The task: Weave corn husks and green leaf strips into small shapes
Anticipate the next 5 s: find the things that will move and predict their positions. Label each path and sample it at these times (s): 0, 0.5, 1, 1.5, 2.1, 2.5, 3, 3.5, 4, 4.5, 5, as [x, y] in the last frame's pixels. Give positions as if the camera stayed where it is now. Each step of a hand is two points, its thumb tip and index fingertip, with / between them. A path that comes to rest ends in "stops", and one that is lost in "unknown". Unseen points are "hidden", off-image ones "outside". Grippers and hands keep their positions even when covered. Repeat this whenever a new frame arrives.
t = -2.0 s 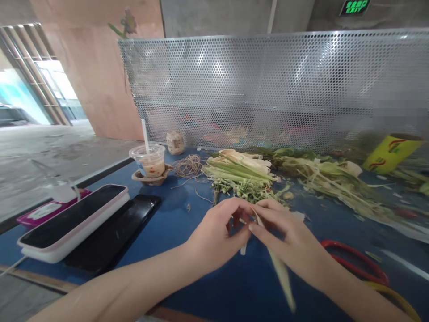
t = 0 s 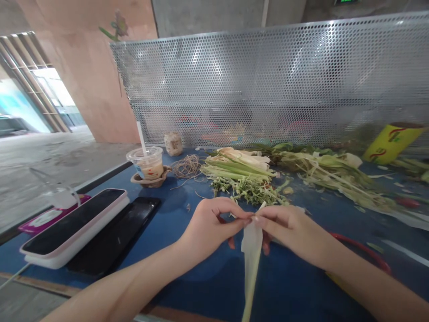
left hand: [249, 223]/[250, 224] [250, 231]/[257, 232] [247, 223]/[250, 214] [248, 225]/[246, 226] [251, 228]/[253, 223] [250, 221]/[251, 215] [252, 222]/[251, 217] [251, 224]/[244, 223] [253, 221]/[248, 220] [252, 224]/[246, 223] [251, 224]/[244, 223]
right hand: [249, 223]/[247, 237] [251, 229]/[250, 240] [249, 224]/[250, 234] [250, 221]/[254, 236] [249, 221]/[253, 234] [249, 227]/[251, 230] [250, 223]/[253, 231] [248, 228]/[252, 235] [250, 222]/[253, 235] [249, 222]/[251, 233] [250, 221]/[250, 231]

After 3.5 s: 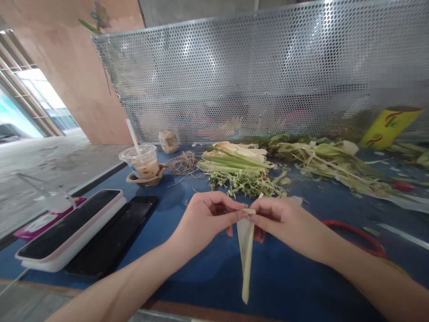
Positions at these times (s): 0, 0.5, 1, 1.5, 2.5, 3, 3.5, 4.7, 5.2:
pale corn husk strip: [245, 234] [246, 231] [244, 232] [244, 232] [248, 231] [246, 230] [247, 222] [240, 221] [238, 216]
red and yellow handled scissors: [332, 238] [332, 238] [332, 238] [332, 238] [332, 238] [332, 238] [321, 245] [329, 238] [323, 230]
left hand: [246, 216]/[240, 216] [248, 213]/[243, 213] [247, 216]/[242, 216] [246, 216]/[240, 217] [247, 216]/[246, 217] [241, 221]/[246, 216] [237, 211]/[245, 210] [236, 213]/[242, 216] [233, 212]/[237, 213]
right hand: [243, 221]/[248, 228] [245, 214]/[249, 227] [245, 215]/[247, 226] [246, 213]/[246, 223] [248, 215]/[252, 227] [249, 220]/[254, 226] [309, 237]/[296, 226] [328, 253]/[323, 220] [322, 245]/[322, 217]

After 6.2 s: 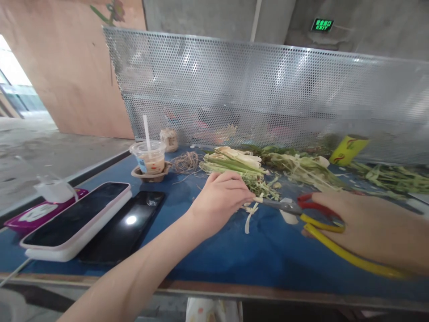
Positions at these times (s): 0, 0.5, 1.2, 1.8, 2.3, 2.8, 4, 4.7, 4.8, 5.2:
pale corn husk strip: [257, 200] [256, 200] [251, 186] [251, 193] [255, 209] [242, 182] [265, 195] [268, 196] [268, 196] [280, 175]
red and yellow handled scissors: [300, 213] [293, 211] [287, 218] [294, 240] stops
cross-shaped tied husk figure: [250, 213] [250, 213] [250, 213] [250, 213] [250, 213] [250, 213] [250, 213] [250, 213] [250, 213] [254, 199]
left hand: [251, 201]/[253, 203] [248, 198]/[251, 203] [241, 188]/[245, 191] [245, 198]/[249, 194] [251, 212]/[253, 211] [236, 186]/[240, 184] [260, 207]/[266, 199] [259, 203]/[256, 199] [254, 206]/[259, 197] [234, 196]/[241, 197]
right hand: [299, 223]/[306, 213] [293, 220]/[295, 208] [290, 229]/[291, 218] [309, 246]/[296, 232] [253, 256]/[251, 245] [291, 204]/[288, 200] [279, 202]/[262, 201] [269, 197]/[275, 213] [272, 193]/[279, 207] [284, 175]/[287, 190]

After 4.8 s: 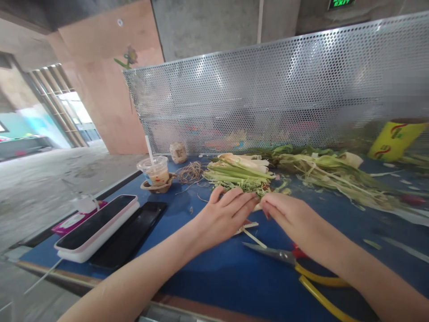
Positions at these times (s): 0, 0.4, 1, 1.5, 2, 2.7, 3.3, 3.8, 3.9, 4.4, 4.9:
pale corn husk strip: [258, 207] [272, 183] [257, 203] [254, 204] [251, 208] [249, 215] [244, 216] [242, 209] [241, 209] [238, 204] [238, 205]
cross-shaped tied husk figure: [244, 229] [236, 211] [226, 186] [241, 208] [241, 210] [240, 215] [241, 213] [241, 215] [242, 216] [246, 217] [249, 223]
left hand: [243, 218]/[250, 208] [225, 207]/[235, 207] [223, 196]/[227, 196] [243, 225]/[241, 198] [246, 229]/[238, 214] [248, 228]/[251, 211] [252, 225]/[250, 214] [247, 218]/[249, 213] [247, 218]/[249, 212] [242, 211]/[246, 213] [241, 211]/[242, 212]
right hand: [261, 203]/[269, 220] [276, 182]/[281, 199] [258, 197]/[247, 198] [257, 198]/[264, 220] [254, 202]/[260, 221] [252, 208]/[260, 229] [249, 211]/[245, 222] [251, 213]/[247, 219] [251, 212]/[248, 220] [247, 211]/[245, 214] [247, 218]/[246, 221]

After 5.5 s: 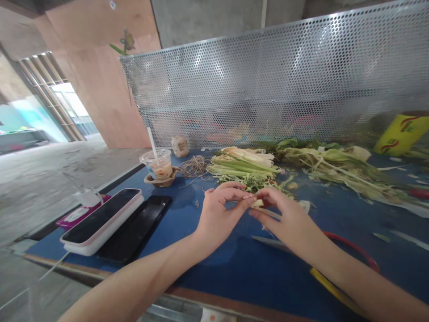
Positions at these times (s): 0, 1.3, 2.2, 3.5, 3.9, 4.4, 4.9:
pale corn husk strip: [257, 204] [251, 202] [200, 160] [232, 179] [233, 183] [229, 184] [224, 184]
cross-shaped tied husk figure: [265, 211] [256, 206] [189, 167] [233, 187] [234, 190] [229, 191] [221, 192]
left hand: [252, 200]/[253, 204] [247, 198]/[248, 199] [194, 161]/[196, 162] [223, 184]/[230, 184] [227, 184]/[231, 183] [227, 183]/[229, 183] [225, 182]/[227, 183]
right hand: [249, 211]/[252, 205] [255, 207]/[248, 198] [212, 196]/[213, 202] [236, 181]/[231, 186] [240, 185]/[237, 188] [234, 188]/[233, 186] [228, 196]/[222, 197]

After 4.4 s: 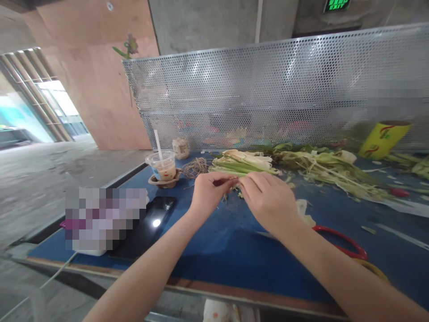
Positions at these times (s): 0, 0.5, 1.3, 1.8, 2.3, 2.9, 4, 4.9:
pale corn husk strip: [237, 182] [233, 183] [243, 179] [247, 176] [247, 176] [243, 178] [240, 182] [241, 185]
short piece of twine: hidden hidden hidden hidden hidden hidden [255, 197] [272, 210]
left hand: [235, 182]/[236, 182] [234, 181]/[235, 182] [240, 180]/[239, 182] [243, 182]/[244, 182] [244, 181]/[245, 182] [240, 178]/[240, 184] [247, 184]/[243, 191] [245, 185]/[243, 194]
right hand: [243, 186]/[241, 185] [238, 193]/[231, 194] [247, 176]/[247, 178] [251, 174]/[252, 164] [251, 178]/[252, 178] [246, 183]/[249, 182] [249, 190]/[239, 187] [251, 189]/[245, 192]

